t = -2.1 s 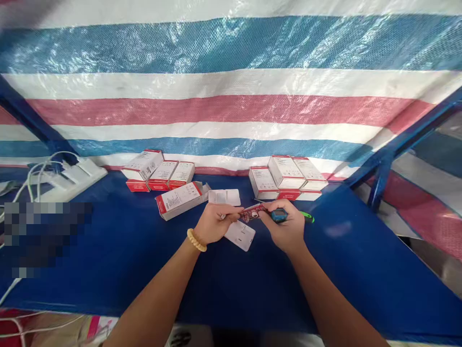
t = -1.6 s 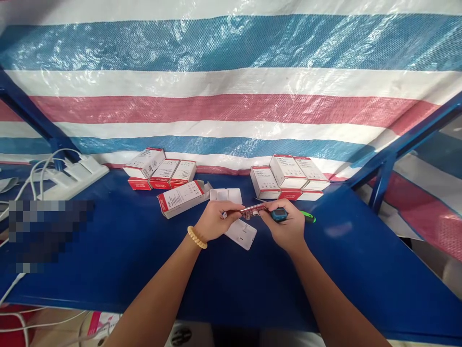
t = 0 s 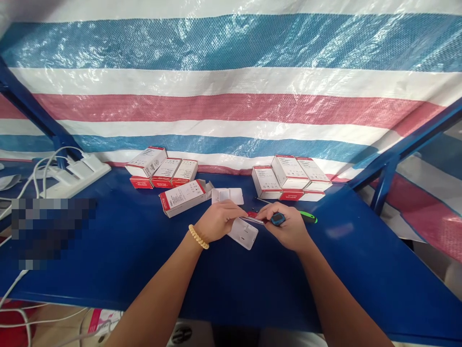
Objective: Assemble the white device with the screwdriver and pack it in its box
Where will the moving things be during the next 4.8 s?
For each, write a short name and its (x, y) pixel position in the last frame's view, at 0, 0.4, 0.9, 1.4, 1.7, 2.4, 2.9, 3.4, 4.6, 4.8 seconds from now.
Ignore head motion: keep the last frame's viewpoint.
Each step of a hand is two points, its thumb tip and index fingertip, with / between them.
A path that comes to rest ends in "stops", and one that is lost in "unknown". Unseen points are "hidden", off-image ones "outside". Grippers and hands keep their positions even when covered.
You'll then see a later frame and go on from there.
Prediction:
red circuit board: (251, 219) (250, 218) (254, 215) (252, 212) (248, 212) (246, 211) (247, 212) stops
white plastic device casing: (243, 233) (243, 233) (243, 233) (243, 233) (243, 233) (243, 233) (243, 233) (243, 233) (246, 210) (245, 210)
blue and green wired module: (278, 219) (279, 218) (282, 215) (278, 212) (270, 210) (269, 209) (270, 213) stops
left hand: (235, 214)/(250, 217) (238, 218)/(248, 215) (245, 218)/(248, 216) (242, 211)/(247, 207) (237, 205)/(243, 204) (239, 220)/(240, 204) (243, 224)/(240, 204) (246, 229)/(242, 201) (247, 222)/(240, 187) (245, 221)/(241, 190)
right hand: (266, 220)/(268, 220) (264, 217)/(269, 218) (263, 214)/(272, 214) (261, 211)/(268, 211) (254, 212)/(261, 209) (252, 209)/(260, 208) (257, 209)/(262, 207) stops

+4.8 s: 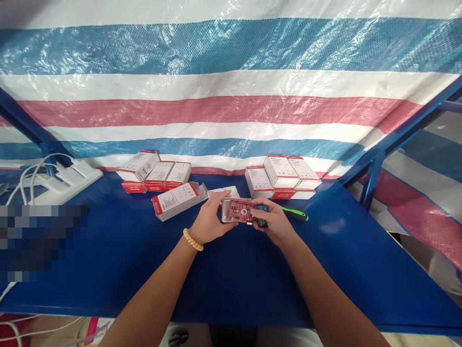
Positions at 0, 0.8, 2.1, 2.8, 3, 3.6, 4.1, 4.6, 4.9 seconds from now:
left hand: (237, 222)/(232, 192) (240, 225)/(234, 206) (243, 219)/(236, 199) (245, 218)/(236, 198) (244, 218)/(234, 193) (243, 217)/(229, 187) (244, 220)/(225, 186) (245, 222)/(232, 190) (247, 224)/(240, 198)

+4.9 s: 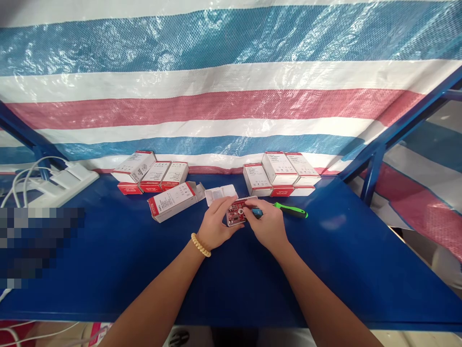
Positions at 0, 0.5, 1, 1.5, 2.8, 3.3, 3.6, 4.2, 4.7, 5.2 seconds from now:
red circuit board: (237, 212) (238, 216) (239, 225) (239, 226) (241, 226) (242, 226) (239, 223) (238, 222) stops
white plastic device casing: (241, 211) (243, 216) (243, 223) (245, 222) (245, 224) (248, 223) (245, 220) stops
blue and green wired module: (256, 212) (257, 210) (255, 214) (262, 210) (256, 213) (264, 221) (265, 215) (261, 214) (258, 220) (256, 214)
left hand: (245, 224)/(237, 197) (244, 226)/(238, 209) (245, 236)/(244, 216) (244, 235)/(243, 219) (245, 236)/(248, 217) (246, 234)/(247, 222) (244, 231)/(244, 219) stops
right hand: (247, 206)/(243, 204) (247, 210)/(248, 207) (249, 217)/(250, 214) (259, 215)/(255, 206) (249, 216)/(248, 212) (258, 214)/(257, 204) (263, 221)/(261, 203) (256, 220)/(253, 208) (251, 228)/(243, 216) (254, 225)/(246, 204)

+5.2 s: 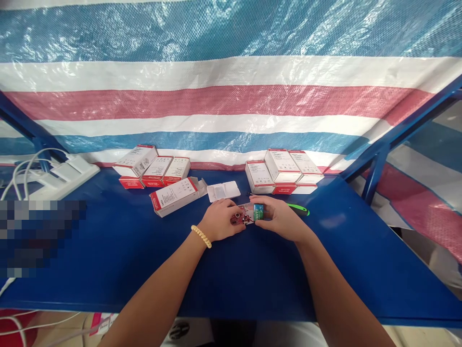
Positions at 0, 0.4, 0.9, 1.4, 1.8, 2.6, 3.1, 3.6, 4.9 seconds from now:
red circuit board: (239, 216) (234, 204) (234, 203) (234, 204) (238, 218) (239, 217) (239, 218) stops
white plastic device casing: (244, 214) (242, 198) (242, 197) (241, 198) (245, 216) (244, 215) (245, 215) (246, 221) (248, 220)
blue and green wired module: (258, 211) (261, 210) (256, 207) (262, 199) (249, 207) (251, 210) (252, 210) (257, 216) (257, 218)
left hand: (244, 226)/(243, 214) (241, 208)/(240, 198) (241, 208)/(238, 197) (241, 208)/(240, 198) (244, 225)/(244, 215) (246, 225)/(244, 214) (245, 227)/(244, 216) (251, 233)/(246, 221) (248, 231)/(248, 218)
right hand: (256, 222)/(248, 200) (260, 207)/(253, 209) (251, 208)/(250, 201) (257, 203)/(257, 187) (253, 207)/(251, 201) (255, 208)/(260, 213) (251, 212)/(250, 202) (257, 219)/(259, 220) (253, 214)/(252, 212)

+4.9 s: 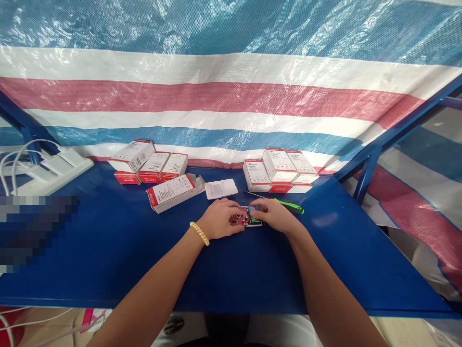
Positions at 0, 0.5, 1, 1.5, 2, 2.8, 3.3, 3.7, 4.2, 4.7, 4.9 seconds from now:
green and black screwdriver: (288, 205) (288, 205) (288, 205) (282, 202) (284, 204) (270, 206) (267, 205) (274, 199) stops
left hand: (244, 228)/(245, 215) (242, 230)/(245, 214) (214, 196)/(219, 193) (216, 196)/(219, 196) (219, 197)/(221, 195) (236, 208)/(237, 199) (228, 198)/(230, 200) (227, 196)/(228, 194) (229, 200)/(226, 196) stops
right hand: (250, 211)/(249, 209) (249, 211)/(249, 209) (248, 231)/(242, 208) (265, 197)/(265, 192) (270, 199)/(271, 200) (256, 203)/(250, 205) (252, 207)/(256, 201) (265, 203)/(268, 197) (268, 204)/(272, 197) stops

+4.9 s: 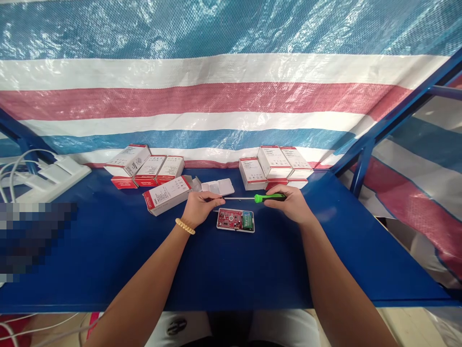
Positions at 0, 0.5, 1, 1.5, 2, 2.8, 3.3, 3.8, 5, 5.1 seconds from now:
green and black screwdriver: (269, 198) (265, 199) (267, 182) (263, 160) (240, 172) (237, 174) (234, 177) (245, 181) (264, 178) (264, 178)
left hand: (226, 200)/(223, 198) (224, 201)/(220, 204) (225, 197)/(222, 201) (223, 213)/(224, 200) (220, 214)/(224, 210) (220, 214)/(224, 210) (226, 225)/(228, 208) (228, 231)/(231, 208) (231, 214)/(230, 216) (231, 213)/(230, 215)
right hand: (263, 202)/(268, 196) (262, 202)/(265, 194) (270, 179)/(269, 174) (258, 152)/(279, 133) (235, 171)/(251, 146) (232, 174)/(247, 148) (229, 178)/(241, 155) (239, 180)/(254, 160) (259, 171)/(281, 155) (260, 171)/(282, 156)

